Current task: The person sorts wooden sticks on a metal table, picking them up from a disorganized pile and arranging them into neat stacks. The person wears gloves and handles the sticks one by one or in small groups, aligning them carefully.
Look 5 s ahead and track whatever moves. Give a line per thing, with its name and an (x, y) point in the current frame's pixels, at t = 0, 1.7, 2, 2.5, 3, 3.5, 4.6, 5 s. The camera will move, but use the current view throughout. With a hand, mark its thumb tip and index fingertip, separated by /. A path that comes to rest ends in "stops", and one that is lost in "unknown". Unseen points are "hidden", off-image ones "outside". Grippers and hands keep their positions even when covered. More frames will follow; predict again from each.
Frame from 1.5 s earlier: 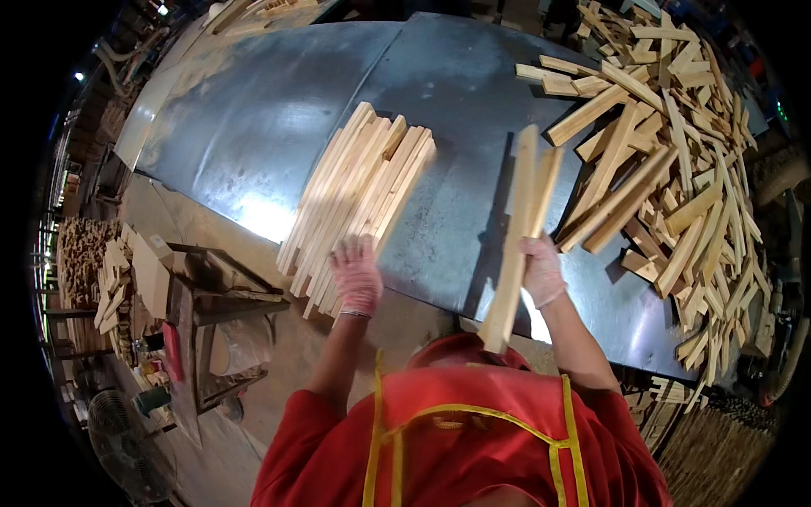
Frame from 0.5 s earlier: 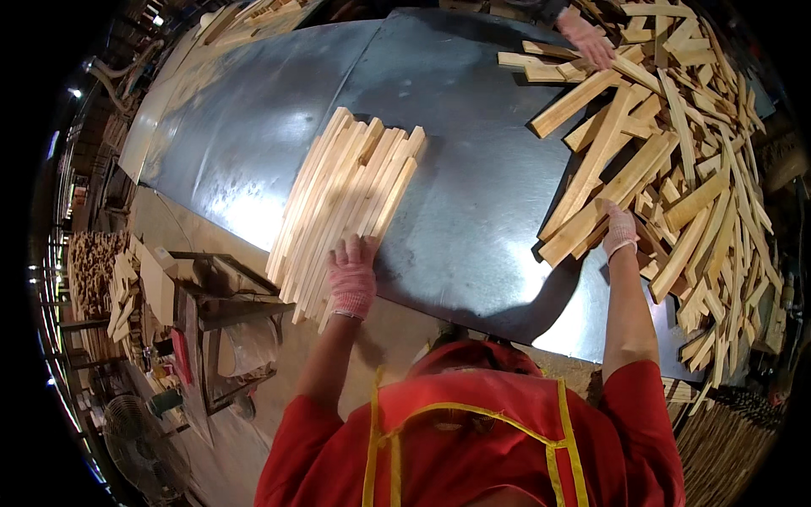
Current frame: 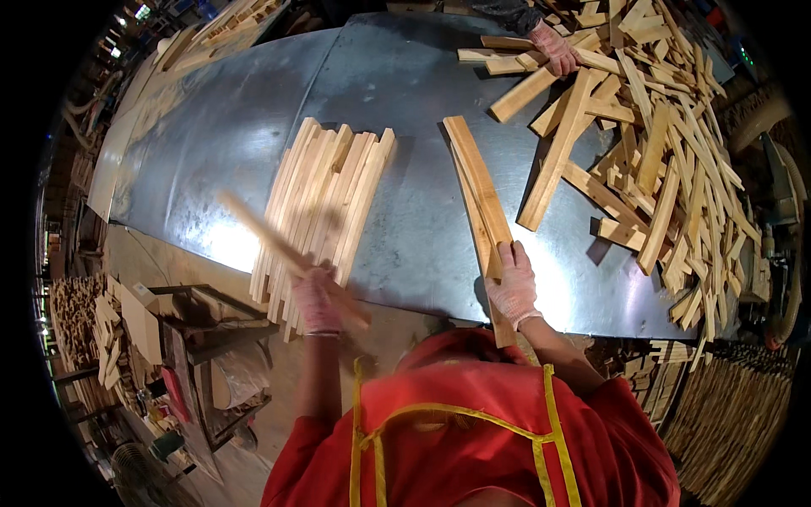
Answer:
few long wooden sticks: (482, 218) (396, 184) hidden hidden hidden hidden hidden hidden
pale wooden stick: hidden (675, 211) (675, 211) (683, 219) (533, 254) (415, 261) hidden hidden
long wooden stick: hidden hidden (686, 236) (682, 212) (580, 187) (468, 213) (406, 203) (401, 209)
flat wooden stick: hidden hidden hidden hidden (570, 135) (467, 147) (534, 114) (419, 205)
flat wooden stick: hidden hidden hidden hidden (552, 200) (470, 182) stops
left hand: (319, 268)/(304, 253) (377, 256)/(374, 225) (460, 255)/(454, 223) (659, 276)/(653, 265) (528, 332)/(525, 302) (444, 315)/(424, 290) (383, 275)/(373, 254) (404, 291)/(383, 262)
right hand: (490, 280)/(507, 243) (510, 273)/(515, 246) (703, 239)/(709, 238) (673, 224)/(670, 224) (549, 269)/(561, 250) (450, 315)/(457, 293) (534, 97)/(535, 99) (418, 245)/(422, 236)

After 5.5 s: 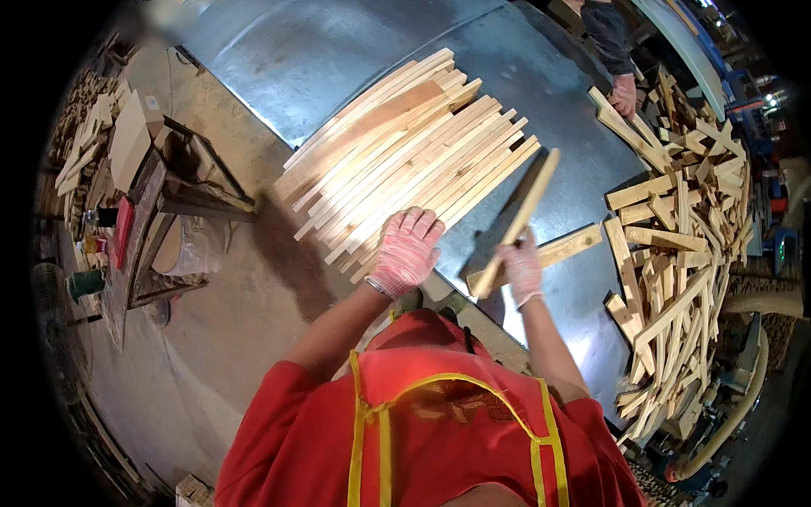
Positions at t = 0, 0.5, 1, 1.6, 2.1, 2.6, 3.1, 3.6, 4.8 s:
flat wooden stick: (520, 222) (488, 206) hidden hidden hidden hidden hidden hidden hidden
knotted wooden stick: (539, 259) (543, 266) (549, 229) hidden hidden hidden hidden hidden hidden
pale wooden stick: hidden hidden hidden (634, 286) (559, 225) (481, 196) hidden hidden hidden
pair of wooden sticks: hidden hidden hidden hidden (661, 292) (629, 301) (529, 254) (504, 261) hidden
flat wooden stick: hidden hidden hidden (612, 304) (612, 304) (612, 304) (612, 304) (612, 304) (531, 231)
wooden stick: hidden hidden hidden hidden hidden hidden (672, 316) (662, 291) (583, 286)
left hand: (437, 254)/(441, 225) (423, 261)/(433, 222) (422, 249)/(435, 213) (578, 323)/(579, 305) (519, 280)/(516, 262) (430, 242)/(436, 216) (514, 286)/(523, 264) (450, 247)/(464, 221) (457, 281)/(469, 250)
right hand: (499, 247)/(518, 228) (527, 254)/(559, 242) (486, 229)/(486, 203) (591, 341)/(607, 328) (661, 323)/(670, 309) (637, 299)/(636, 299) (548, 294)/(547, 286) (649, 323)/(667, 314) (562, 296)/(586, 288)

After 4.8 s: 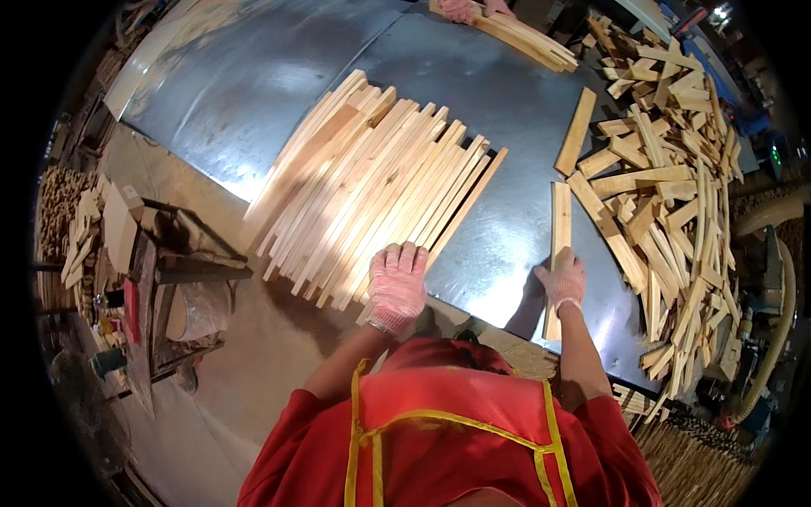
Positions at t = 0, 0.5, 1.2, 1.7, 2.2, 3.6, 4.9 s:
wooden stick: (559, 253) (468, 211) (461, 211) hidden hidden hidden hidden
pair of wooden sticks: hidden hidden (629, 232) (520, 243) (479, 234) hidden hidden
long wooden stick: (608, 231) (608, 231) (608, 231) (608, 231) (608, 231) (511, 265) (466, 254)
left hand: (422, 283)/(423, 250) (448, 252)/(448, 218) (438, 253)/(445, 223) (503, 316)/(481, 267) (456, 297)/(447, 256) (383, 326)/(366, 303) (351, 305)/(356, 320)
right hand: (541, 270)/(565, 255) (489, 232)/(486, 227) (626, 242)/(621, 235) (470, 335)/(476, 316) (455, 285)/(451, 264) (511, 241)/(515, 242) (645, 244)/(654, 218)

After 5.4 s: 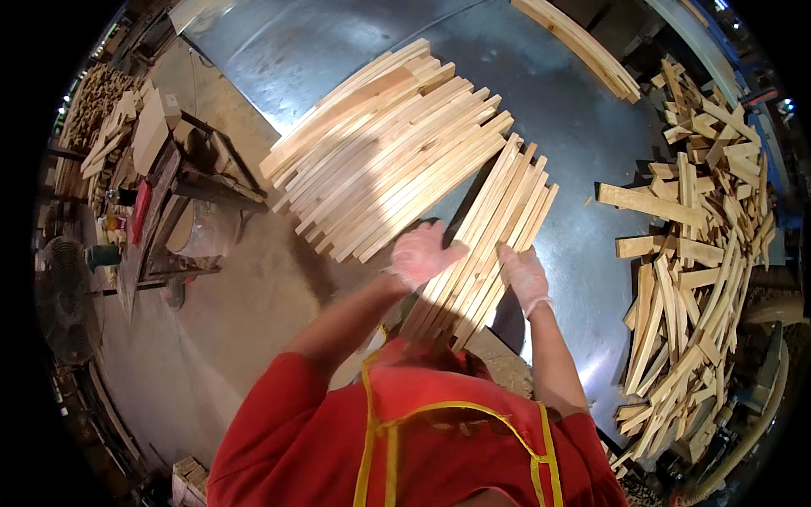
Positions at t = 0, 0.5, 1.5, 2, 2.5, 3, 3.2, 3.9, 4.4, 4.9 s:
bundle of aligned wooden sticks: (482, 247) (644, 148) (477, 207) (471, 219) (471, 219) (471, 219) (471, 219) hidden hidden hidden
wide wooden stick: hidden hidden hidden (641, 341) (629, 331) (510, 256) (504, 253) (503, 251) (528, 265) (530, 259)
left hand: (465, 255)/(441, 228) (532, 209)/(519, 138) (456, 275)/(462, 235) (445, 270)/(460, 237) (459, 274)/(463, 239) (390, 333)/(388, 323) (407, 296)/(421, 300) (436, 276)/(447, 247) (488, 352)/(490, 311) (484, 336)/(502, 307)
right hand: (502, 247)/(520, 248) (587, 227)/(622, 206) (511, 265)/(516, 245) (660, 309)/(682, 296) (615, 336)/(643, 324) (489, 263)/(510, 251) (478, 261)/(498, 250) (483, 263)/(488, 260) (512, 287)/(520, 271) (507, 281)/(510, 271)

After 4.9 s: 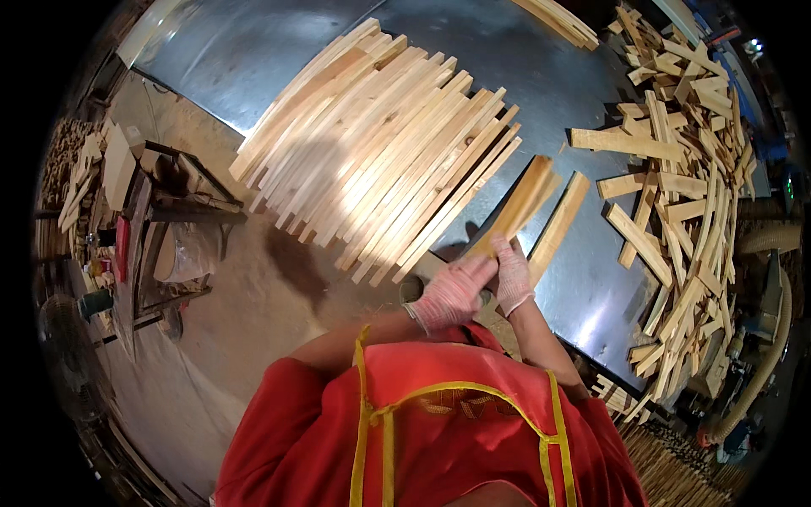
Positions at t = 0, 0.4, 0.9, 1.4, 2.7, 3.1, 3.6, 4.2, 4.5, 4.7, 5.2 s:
wide wooden stick: (513, 213) (734, 139) hidden hidden hidden hidden hidden hidden hidden hidden hidden
wooden stick: (555, 232) (555, 232) (511, 235) (455, 205) hidden hidden hidden hidden hidden hidden hidden
yellowish wooden stick: hidden hidden hidden hidden hidden hidden (437, 180) (725, 94) hidden hidden hidden
left hand: (481, 298)/(494, 264) (436, 316)/(440, 283) (379, 274)/(387, 277) (410, 274)/(407, 265) (399, 285)/(392, 257) (350, 282)/(362, 289) (357, 270)/(357, 260) (393, 301)/(395, 277) (434, 286)/(438, 256) (458, 251)/(459, 222) (436, 211)/(445, 196)
right hand: (494, 239)/(496, 229) (739, 182)/(727, 168) (508, 234)/(535, 209) (463, 222)/(474, 199) (581, 206)/(577, 192) (518, 200)/(518, 199) (454, 194)/(468, 188) (734, 122)/(719, 114) (604, 193)/(602, 185) (490, 210)/(496, 201) (447, 170)/(463, 164)

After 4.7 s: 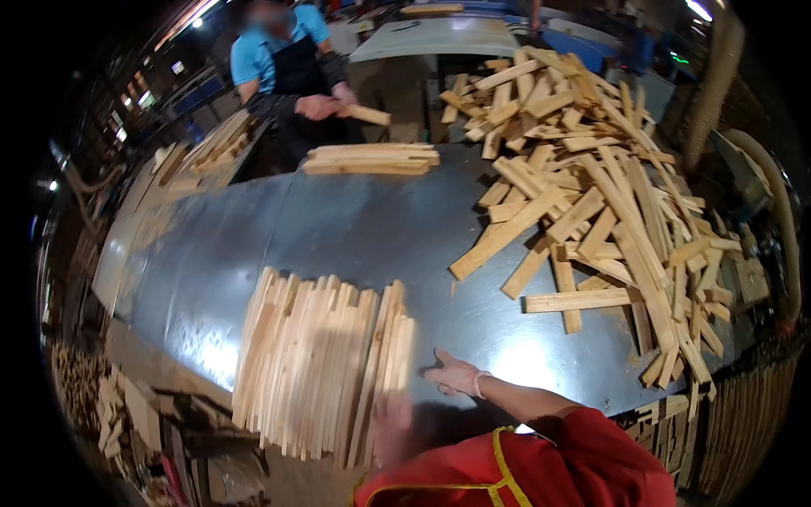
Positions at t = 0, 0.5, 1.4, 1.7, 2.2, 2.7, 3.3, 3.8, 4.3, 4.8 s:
bunch of wooden sticks: hidden hidden hidden (641, 287) (627, 288) (512, 294) (517, 322) (465, 324) (462, 324) (466, 341)
pale wooden stick: hidden hidden hidden hidden hidden hidden (365, 321) (284, 363) stops
flat wooden stick: hidden hidden hidden hidden hidden (522, 229) (368, 254) stops
long flat wooden stick: hidden hidden hidden hidden hidden hidden (428, 279) (424, 266) (410, 297) (328, 312)
left hand: (420, 418)/(407, 399) (390, 396)/(388, 383) (321, 361)/(313, 340) (477, 324)/(480, 291) (618, 285)/(611, 248) (494, 336)/(484, 299) (367, 333)/(366, 326) (441, 310)/(423, 290) (401, 350)/(404, 330) (383, 380)/(372, 351)
right hand: (427, 375)/(437, 358) (378, 364)/(394, 346) (530, 302)/(545, 294) (680, 284)/(692, 291) (651, 281)/(665, 270) (499, 342)/(527, 315) (515, 323)/(529, 308) (466, 338)/(463, 325) (464, 338)/(461, 317) (463, 352)/(471, 331)

